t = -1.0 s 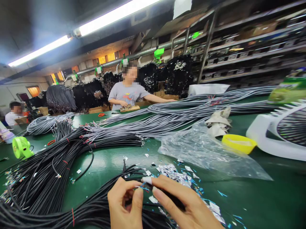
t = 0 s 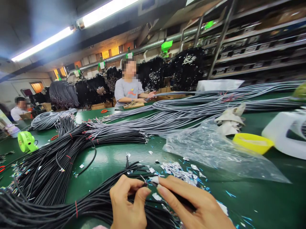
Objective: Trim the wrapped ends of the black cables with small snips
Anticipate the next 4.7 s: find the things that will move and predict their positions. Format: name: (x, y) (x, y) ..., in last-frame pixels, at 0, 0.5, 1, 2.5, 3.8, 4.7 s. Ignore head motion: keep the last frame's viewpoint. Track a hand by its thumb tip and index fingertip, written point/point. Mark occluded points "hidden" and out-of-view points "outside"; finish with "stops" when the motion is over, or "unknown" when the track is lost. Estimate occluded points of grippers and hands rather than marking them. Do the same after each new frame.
small black snips: (179, 198) (177, 200) (176, 190) (178, 193) (181, 199) (168, 184)
black cable: (133, 194) (139, 193) (137, 197) stops
left hand: (145, 183)/(147, 191) (143, 180)/(135, 203) (153, 190)/(159, 209) (152, 185)/(151, 209) (150, 189)/(152, 200) (156, 193)/(159, 213)
right hand: (158, 187)/(147, 181) (154, 186)/(149, 194) (152, 182)/(163, 199) (152, 187)/(166, 200) (164, 187)/(160, 195) (160, 196)/(163, 200)

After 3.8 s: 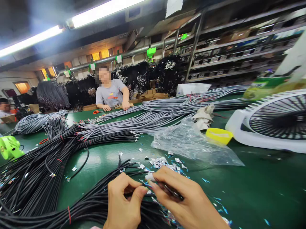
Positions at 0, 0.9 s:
small black snips: (168, 190) (157, 177)
left hand: (141, 185)/(143, 195) (147, 187)/(150, 206)
right hand: (153, 181)/(150, 189) (151, 190)/(153, 193)

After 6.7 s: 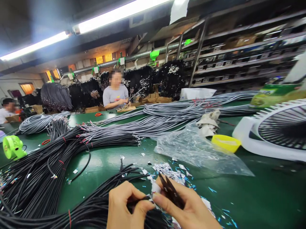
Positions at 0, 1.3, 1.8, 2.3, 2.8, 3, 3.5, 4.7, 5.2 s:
small black snips: (171, 191) (185, 203) (177, 202) (168, 205) (149, 216) (150, 222) (176, 194) (174, 195) (184, 202)
black cable: hidden hidden hidden hidden (125, 180) (132, 176) (143, 191) (138, 193) (140, 197)
left hand: (148, 197)/(145, 207) (147, 195)/(143, 201) (146, 194)/(147, 204) (149, 197)/(155, 212) (123, 183)/(128, 181) (134, 177)/(138, 179) (157, 186)/(157, 186) (152, 183)/(151, 198) (155, 191)/(154, 199)
right hand: (149, 192)/(158, 203) (161, 187)/(157, 191) (175, 198)/(163, 201) (177, 208)/(158, 204) (166, 215)/(149, 214) (169, 219)/(150, 222) (163, 185)/(159, 195) (159, 185)/(147, 183) (162, 188)/(159, 199)

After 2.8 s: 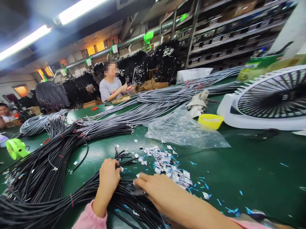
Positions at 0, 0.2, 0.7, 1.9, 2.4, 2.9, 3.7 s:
small black snips: (138, 191) (138, 195) (154, 169) (152, 171) (158, 174) (158, 175) (158, 169)
black cable: (119, 165) (123, 161) (128, 171) (124, 173) (126, 176) (131, 178) (125, 170)
left hand: (117, 168)/(122, 166) (125, 162)/(129, 163) (139, 166)/(141, 165) (134, 163)/(136, 175) (138, 170)/(138, 176) (137, 173)/(143, 192) (130, 167)/(135, 180)
right hand: (151, 188)/(138, 189) (153, 191)/(139, 195) (144, 164)/(141, 172) (140, 164)/(133, 164) (141, 166)/(140, 175) (146, 166)/(140, 174) (139, 160)/(139, 168)

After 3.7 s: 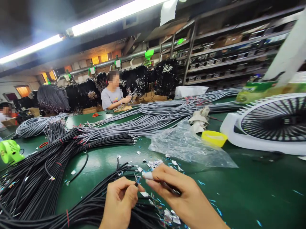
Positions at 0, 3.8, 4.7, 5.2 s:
small black snips: (170, 188) hidden (169, 185) (166, 198)
black cable: (133, 186) (130, 201) (130, 199) (129, 195)
left hand: (140, 183)/(143, 198) (143, 189)/(145, 208) (140, 190)/(145, 210) (141, 187)/(141, 196)

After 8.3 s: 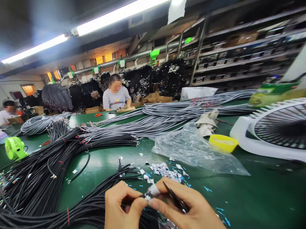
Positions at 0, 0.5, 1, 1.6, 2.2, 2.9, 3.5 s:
small black snips: (176, 199) (166, 183) (171, 197) (163, 192) (173, 185) (171, 211) (169, 193)
left hand: (145, 193)/(144, 206) (146, 193)/(144, 204) (140, 190)/(140, 203) (145, 195)/(146, 207) (145, 195)/(145, 214) (144, 192)/(145, 208) (144, 192)/(140, 204)
right hand: (144, 194)/(154, 203) (142, 185)/(150, 193) (146, 189)/(156, 202) (144, 190)/(152, 198) (159, 176)/(161, 184) (164, 198)/(159, 208) (165, 183)/(166, 193)

